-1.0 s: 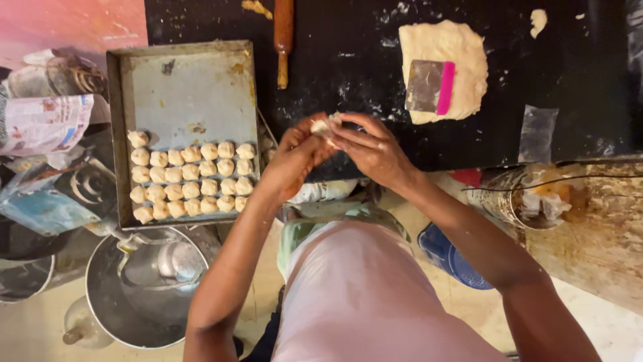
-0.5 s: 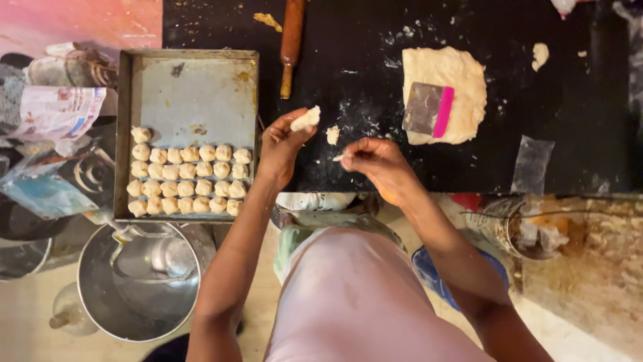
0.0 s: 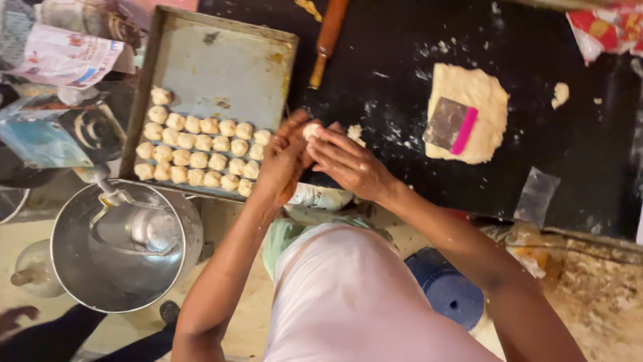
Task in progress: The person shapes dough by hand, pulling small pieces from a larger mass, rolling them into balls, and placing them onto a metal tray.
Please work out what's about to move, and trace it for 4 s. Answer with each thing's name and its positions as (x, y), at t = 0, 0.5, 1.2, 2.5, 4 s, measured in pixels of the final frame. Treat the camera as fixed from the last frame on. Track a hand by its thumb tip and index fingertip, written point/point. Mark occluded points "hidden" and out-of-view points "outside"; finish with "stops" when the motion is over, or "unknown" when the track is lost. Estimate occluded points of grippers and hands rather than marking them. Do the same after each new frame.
small dough ball: (312, 131) (262, 159) (180, 103) stops
metal dough scraper with pink handle: (451, 126) (451, 126) (451, 126) hidden (475, 161)
left hand: (307, 136)/(311, 119) (233, 162)/(236, 139) (109, 132)/(114, 119) (374, 133)/(368, 115) (373, 136)/(366, 117)
right hand: (323, 166)/(315, 149) (221, 155)/(212, 140) (269, 105)/(272, 95) unknown

